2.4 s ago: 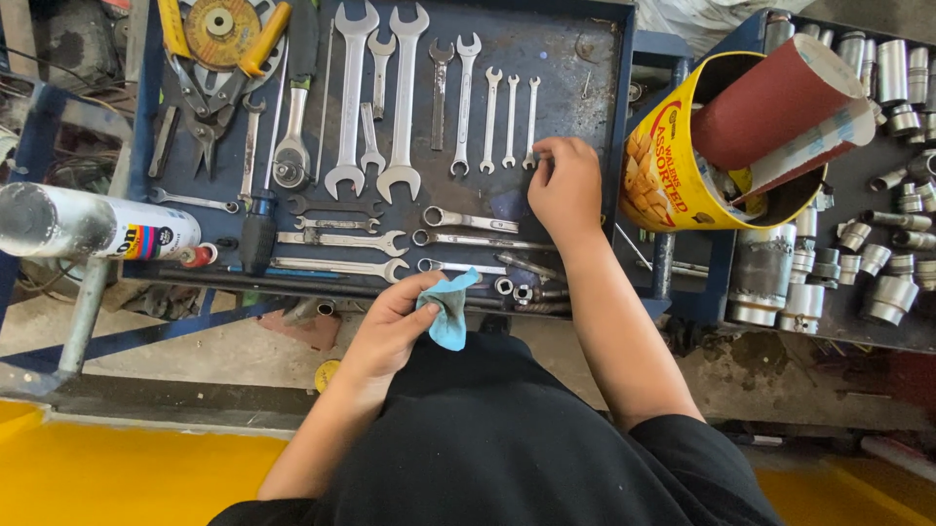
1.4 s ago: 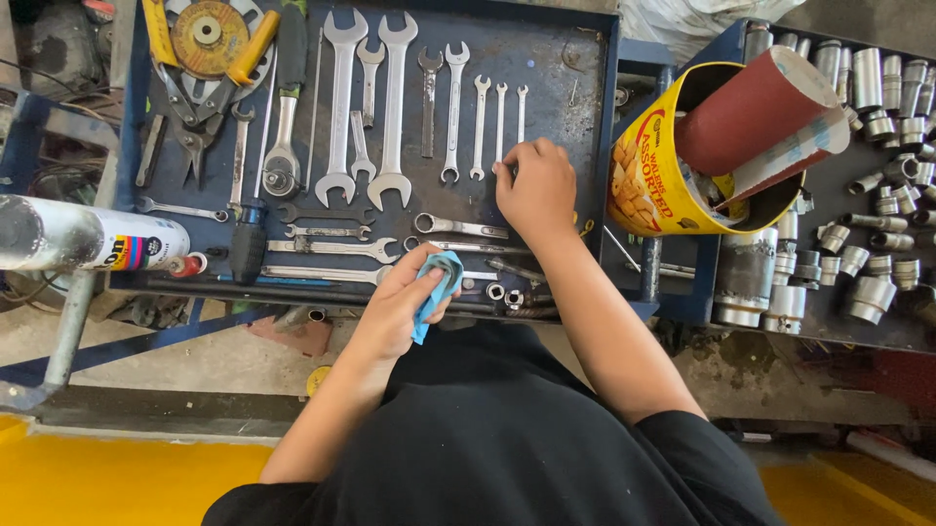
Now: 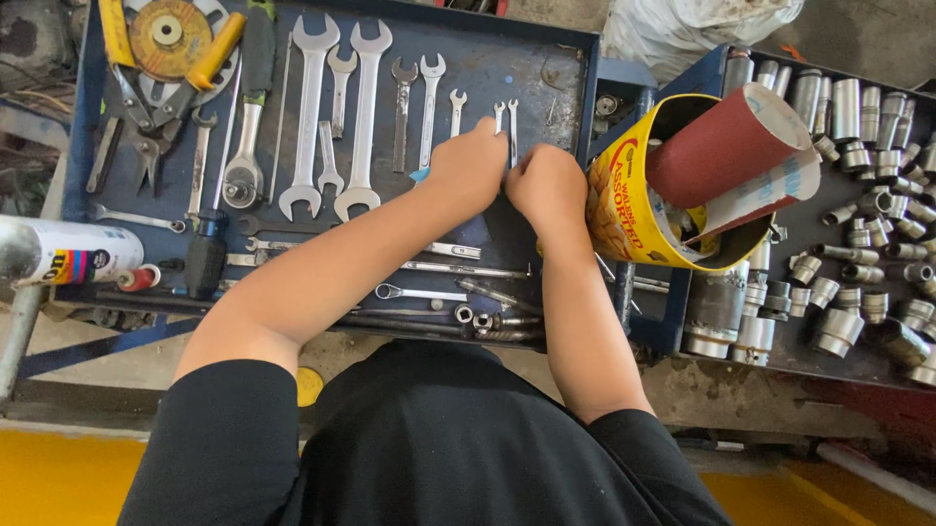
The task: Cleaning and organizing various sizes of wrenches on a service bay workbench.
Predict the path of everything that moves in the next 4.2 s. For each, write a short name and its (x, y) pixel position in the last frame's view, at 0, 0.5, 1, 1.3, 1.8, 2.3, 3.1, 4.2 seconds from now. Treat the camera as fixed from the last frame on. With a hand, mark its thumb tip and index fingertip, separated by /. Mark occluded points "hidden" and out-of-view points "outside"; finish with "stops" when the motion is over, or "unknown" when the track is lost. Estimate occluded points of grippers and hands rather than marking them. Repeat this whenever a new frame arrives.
blue cleaning cloth: (420, 175) (404, 165) (399, 164) (397, 164) (397, 165) (382, 174) (394, 172) (339, 268)
smallest silver open-end wrench: (513, 140) (503, 137) (509, 142) (498, 142) (498, 143) (495, 146) (496, 143) (489, 147)
second-smallest silver open-end wrench: (499, 123) (485, 120) (482, 116) (481, 117) (483, 118) (473, 145) stops
left hand: (491, 166)/(492, 150) (477, 174)/(474, 150) (473, 174)/(471, 147) (474, 175)/(472, 148) (474, 175)/(473, 149) (454, 158)/(465, 150) (461, 165)/(463, 156) (375, 258)/(367, 232)
right hand: (519, 169)/(525, 171) (505, 169)/(515, 170) (496, 175)/(518, 169) (491, 172)/(509, 172) stops

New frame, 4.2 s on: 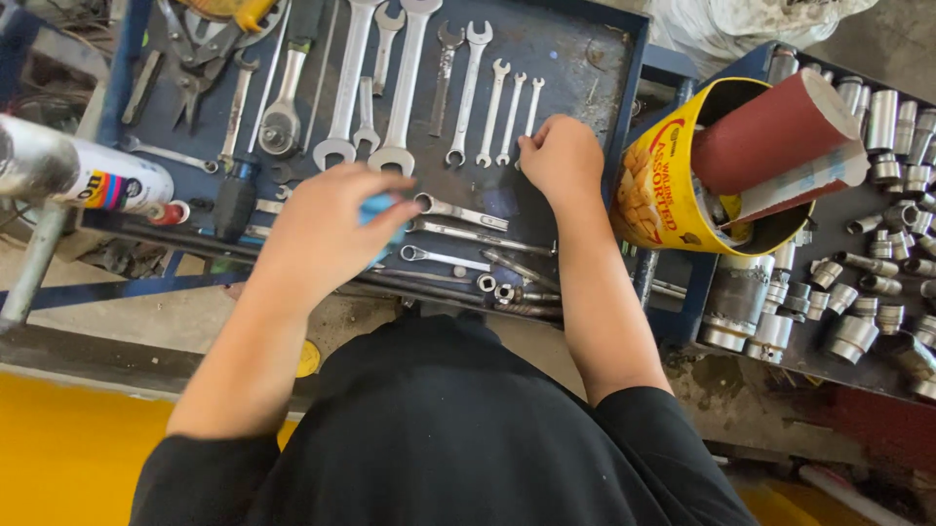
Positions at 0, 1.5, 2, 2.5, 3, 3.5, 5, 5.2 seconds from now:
blue cleaning cloth: (380, 216) (319, 337) (321, 339) (324, 341) (391, 369) (428, 388) (402, 394) (397, 408)
smallest silver open-end wrench: (529, 121) (515, 144) stops
left hand: (417, 210)/(410, 184) (303, 314)/(300, 261) (279, 311)/(282, 291) (294, 331)/(302, 313) (362, 338)/(368, 315) (401, 353)/(407, 327) (231, 410)/(310, 375) (247, 417)/(320, 388)
right hand: (524, 142)/(539, 151) (349, 336)/(340, 305) (351, 351)/(363, 327) (365, 342)/(366, 340) (430, 372)/(410, 354) (439, 370)/(422, 346) (420, 379)/(404, 364) (425, 387)/(400, 377)

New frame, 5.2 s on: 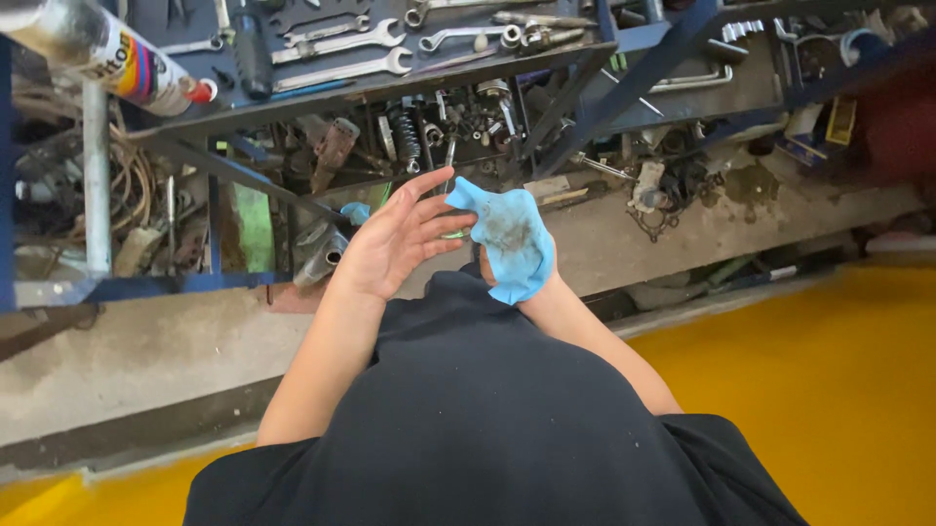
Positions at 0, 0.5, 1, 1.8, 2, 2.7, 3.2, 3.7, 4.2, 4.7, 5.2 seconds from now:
blue cleaning cloth: (510, 238) (540, 228) (660, 167) (735, 98) (748, 91) (762, 89) (691, 96) (576, 123) (480, 153) (481, 152) (496, 115)
left hand: (405, 186)/(448, 171) (471, 164)/(500, 148) (662, 92)/(659, 78) (759, 20)/(740, 12) (771, 11)/(751, 5) (742, 10)/(718, 4) (572, 100)/(552, 82) (381, 212)/(363, 184) (392, 289)/(403, 242) unknown
right hand: (526, 207)/(501, 204) (555, 201)/(530, 194) (675, 141)/(649, 132) (733, 87)/(715, 75) (754, 79)/(736, 64) (780, 67)/(743, 68) (700, 67)/(651, 72) (569, 84)/(513, 109) (479, 116)/(429, 141) (470, 117)/(438, 142) (508, 81)/(450, 100)

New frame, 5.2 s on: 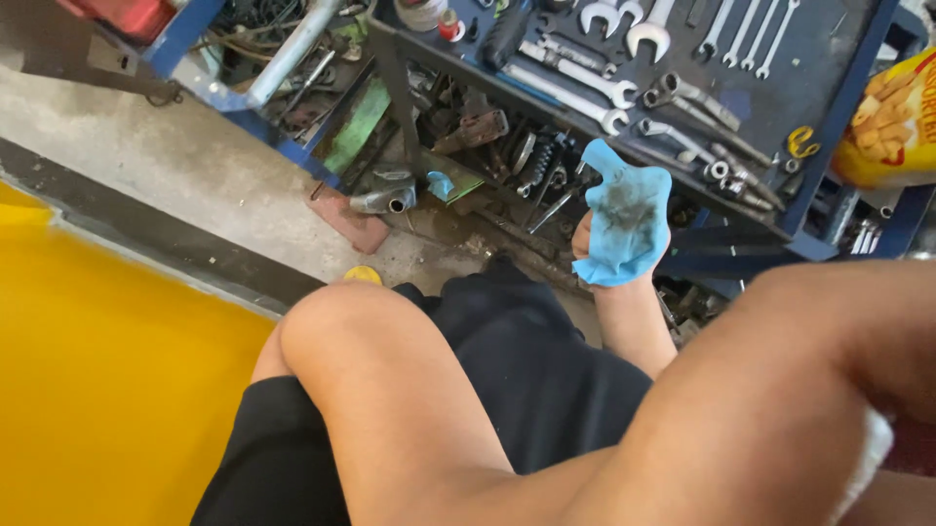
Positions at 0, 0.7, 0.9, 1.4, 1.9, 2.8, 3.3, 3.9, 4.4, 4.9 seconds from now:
blue cleaning cloth: (624, 215) (734, 159) (735, 149) (715, 148) (699, 170) (667, 187) (572, 189) (539, 200) (554, 208) (581, 209)
right hand: (657, 197)/(598, 173) (747, 154)/(676, 114) (750, 146)/(679, 108) (751, 133)/(683, 93) (737, 139)/(664, 113) (697, 171)/(657, 145) (602, 167)/(556, 143) (561, 178)/(535, 157) (580, 191)/(560, 180) (606, 193)/(585, 171)

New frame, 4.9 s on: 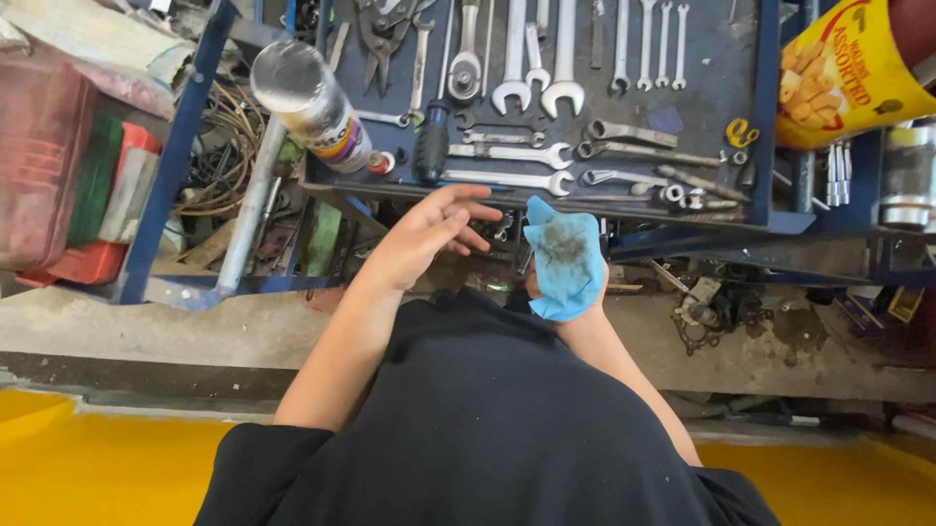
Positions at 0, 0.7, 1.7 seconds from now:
blue cleaning cloth: (565, 259) (647, 238) (700, 238)
left hand: (465, 212)/(486, 194) (559, 180)/(580, 176) (641, 173)/(649, 175)
right hand: (581, 235)/(554, 223) (668, 209)/(627, 192) (725, 211)/(691, 194)

